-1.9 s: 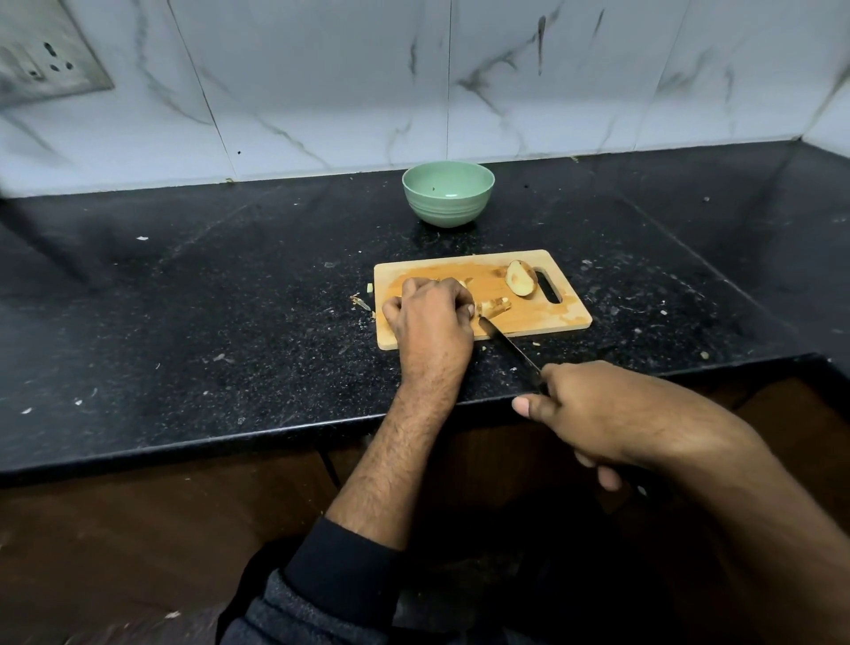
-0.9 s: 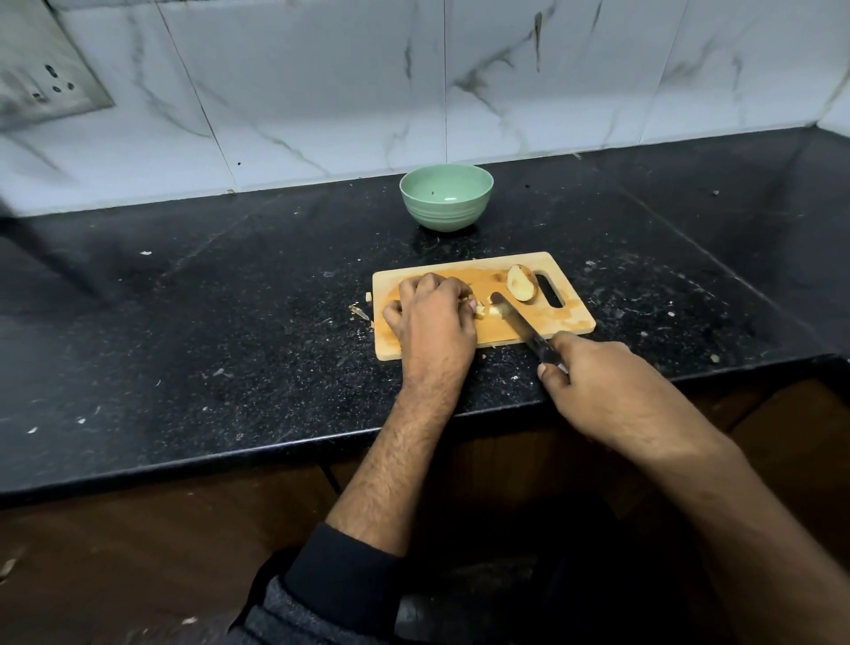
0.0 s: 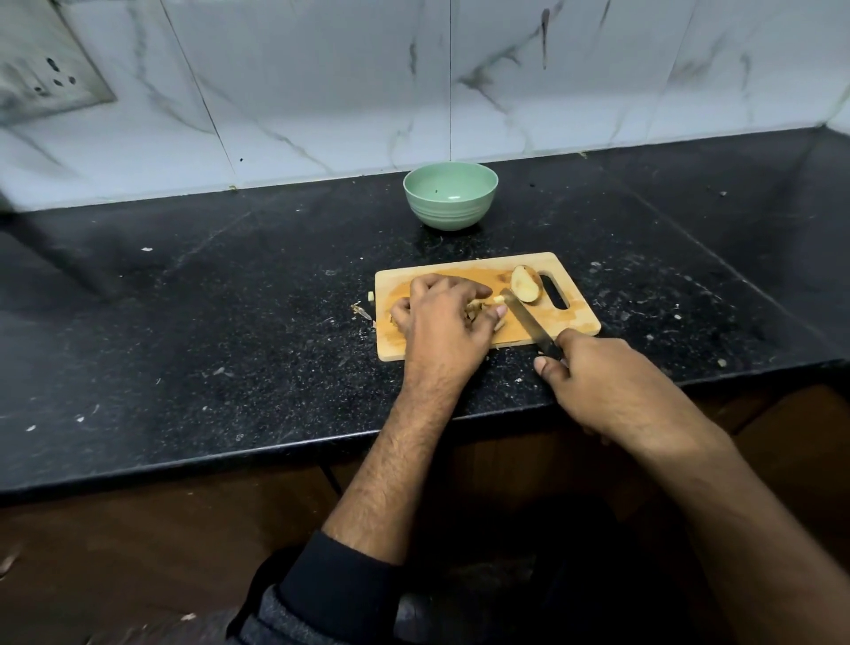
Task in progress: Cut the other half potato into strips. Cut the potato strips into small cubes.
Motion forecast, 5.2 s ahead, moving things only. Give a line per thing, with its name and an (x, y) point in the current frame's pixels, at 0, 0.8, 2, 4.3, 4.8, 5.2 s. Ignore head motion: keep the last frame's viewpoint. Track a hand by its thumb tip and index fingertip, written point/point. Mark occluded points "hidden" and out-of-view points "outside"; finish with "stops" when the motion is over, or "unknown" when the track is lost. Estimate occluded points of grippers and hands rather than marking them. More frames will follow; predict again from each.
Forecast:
kitchen knife: (547, 346) (565, 339) (590, 318) (556, 345) (570, 367) (551, 348)
potato wedge with skin: (527, 283) (527, 283) (530, 305) (518, 306) (521, 309) (525, 304)
pile of diced potato: (486, 305) (402, 318) (409, 313) stops
left hand: (502, 302)/(488, 287) (501, 300)/(490, 280) (549, 309)/(526, 273) (520, 310)/(510, 286) (529, 316)/(513, 292) (513, 308)/(495, 280)
right hand: (535, 352)/(552, 363) (546, 340)/(560, 349) (574, 322)/(589, 340) (562, 359)/(580, 371) (564, 379)/(584, 397) (556, 369)/(570, 373)

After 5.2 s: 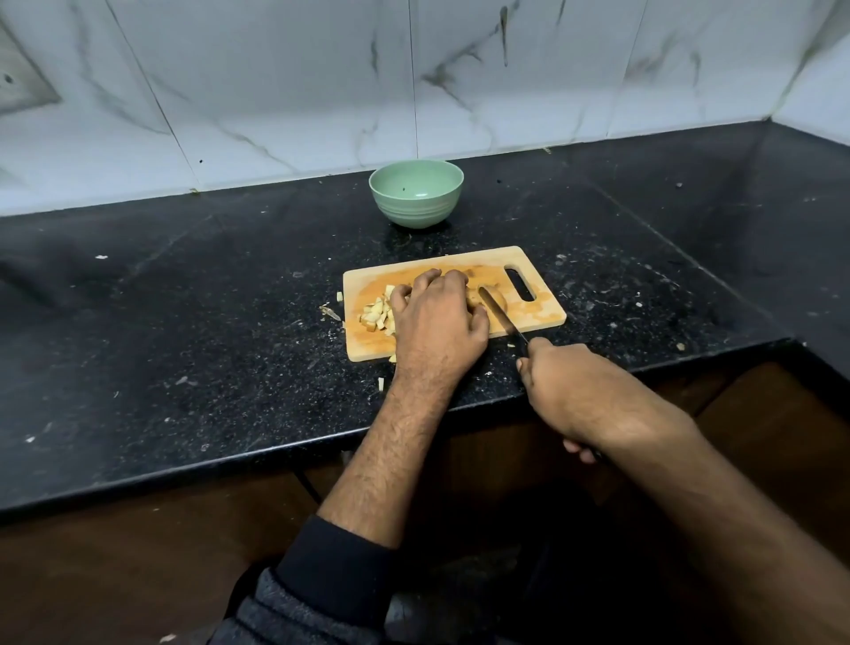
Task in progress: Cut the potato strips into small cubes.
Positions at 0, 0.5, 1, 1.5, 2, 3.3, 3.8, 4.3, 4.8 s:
kitchen knife: (519, 340) (531, 350) (522, 340) (520, 341) (515, 342) (512, 340) (509, 339) (511, 345) (538, 365)
potato strips: (473, 301) (476, 307) (474, 312) (474, 314) (472, 315) (468, 315) stops
right hand: (524, 360)/(538, 364) (524, 360)/(539, 378) (517, 343)/(533, 375) (514, 345)/(529, 370) (513, 344)/(529, 362) (505, 344)/(518, 371) (506, 348)/(517, 362) (504, 357)/(517, 363) (528, 369)/(548, 400)

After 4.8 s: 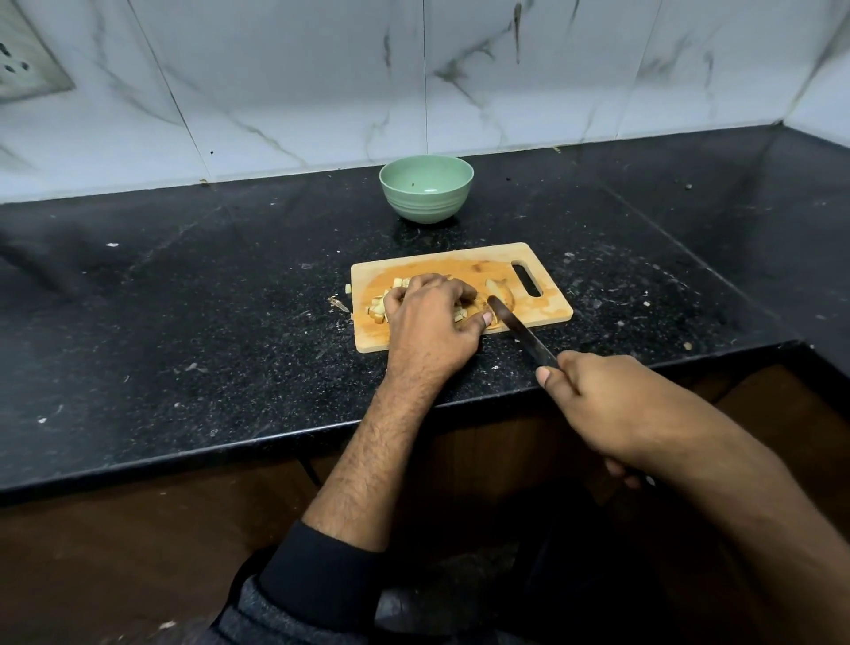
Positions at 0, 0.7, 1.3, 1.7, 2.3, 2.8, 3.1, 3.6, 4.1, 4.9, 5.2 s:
kitchen knife: (546, 359) (516, 335) (517, 335) (520, 334) (511, 333) (560, 365) (563, 367) (552, 357) (547, 360) (551, 355) (550, 351)
potato strips: (471, 310) (472, 309) (476, 309) (475, 309) (475, 308) (477, 310) (492, 313) (484, 310) stops
left hand: (487, 306)/(471, 284) (483, 309)/(471, 286) (489, 311)/(473, 289) (487, 310)/(474, 290) (487, 309)/(476, 290) (487, 309)/(473, 287) (514, 315)/(486, 284) (494, 312)/(487, 281) (496, 312)/(473, 272) (484, 308)/(478, 269) (487, 312)/(483, 283)
right hand: (536, 362)/(555, 394) (512, 337)/(528, 363) (509, 345)/(525, 361) (516, 338)/(529, 359) (517, 342)/(529, 355) (556, 370)/(574, 400) (555, 369)/(576, 400) (541, 361)/(566, 393) (538, 367)/(559, 398) (537, 359)/(559, 390) (540, 355)/(558, 384)

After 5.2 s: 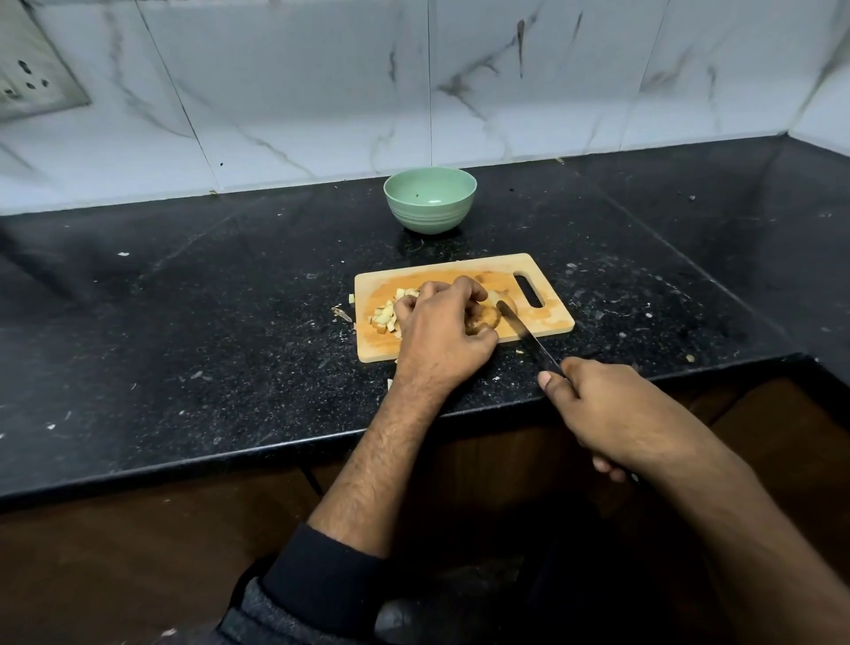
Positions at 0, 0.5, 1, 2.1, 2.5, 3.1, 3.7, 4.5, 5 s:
kitchen knife: (550, 363) (544, 358) (530, 343) (537, 352) (529, 345) (539, 367) (539, 363) (535, 360) (526, 358)
right hand: (540, 367)/(558, 396) (535, 360)/(560, 396) (529, 346)/(538, 367) (535, 355)/(549, 384) (526, 350)/(539, 373) (536, 376)/(548, 397) (537, 366)/(551, 395) (529, 364)/(543, 391) (519, 361)/(531, 383)

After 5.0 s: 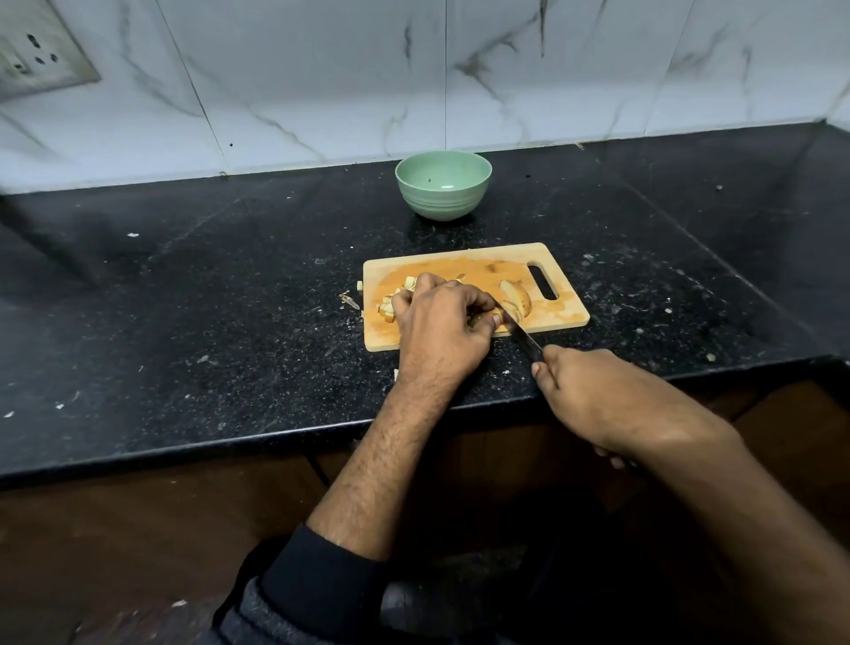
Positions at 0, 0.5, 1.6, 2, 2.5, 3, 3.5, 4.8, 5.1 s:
kitchen knife: (538, 352) (558, 375) (544, 379) (549, 359) (528, 357) (520, 349) (544, 387) (556, 364) (558, 365)
left hand: (498, 309)/(490, 297) (501, 312)/(487, 292) (492, 312)/(483, 305) (482, 315)/(473, 302) (482, 317)/(479, 310) (481, 316)/(481, 311) (478, 311)/(475, 304) (477, 296)/(488, 284) (467, 287)/(488, 277)
right hand: (530, 355)/(542, 378) (552, 378)/(566, 408) (535, 392)/(553, 410) (538, 365)/(560, 400) (519, 360)/(536, 385) (513, 355)/(528, 373) (534, 389)/(552, 418) (543, 367)/(573, 404) (545, 367)/(573, 403)

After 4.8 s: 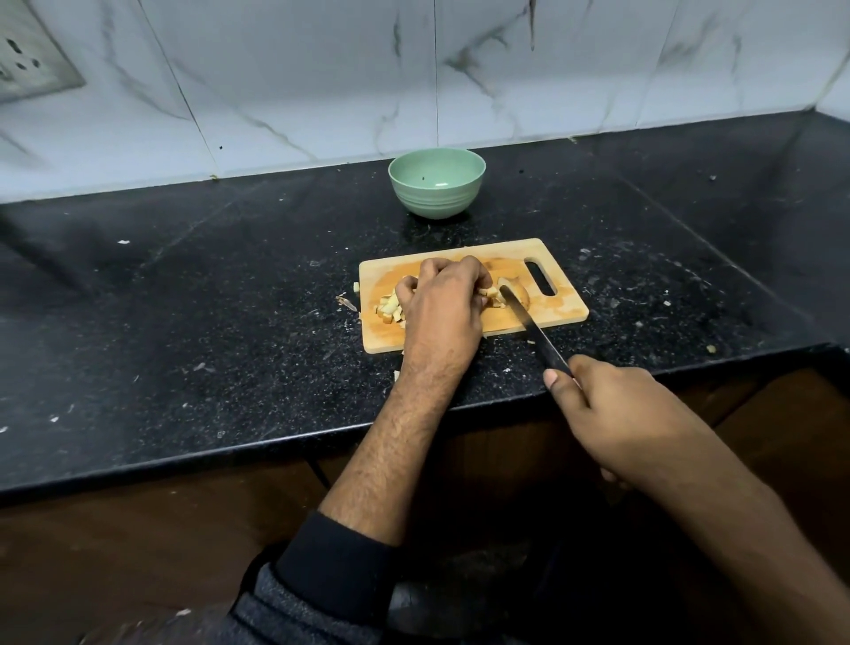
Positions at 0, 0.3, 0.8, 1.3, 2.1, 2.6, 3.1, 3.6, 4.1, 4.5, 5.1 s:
kitchen knife: (556, 360) (559, 361) (535, 342) (532, 316) (508, 301) (540, 269) (556, 295) (570, 294) (568, 296) (556, 315) (552, 319)
potato strips: (491, 298) (490, 300) (483, 301) (475, 298) (475, 298) (472, 298) (483, 293) hidden hidden hidden hidden
left hand: (475, 295)/(485, 282) (464, 285)/(486, 275) (472, 276)/(479, 270) (457, 270)/(464, 264) (415, 255)/(423, 254) (492, 296)/(479, 276) (472, 287)/(471, 284) (496, 296)/(493, 292) (526, 292)/(512, 268) (523, 299)/(508, 276) (522, 300)/(510, 280)
right hand: (544, 364)/(575, 401) (546, 363)/(575, 399) (523, 343)/(543, 377) (505, 336)/(525, 339) (501, 331)/(508, 323) (523, 290)/(520, 285) (536, 311)/(534, 308) (542, 308)/(548, 307) (537, 302)/(546, 304) (553, 335)/(535, 324) (549, 323)/(565, 366)

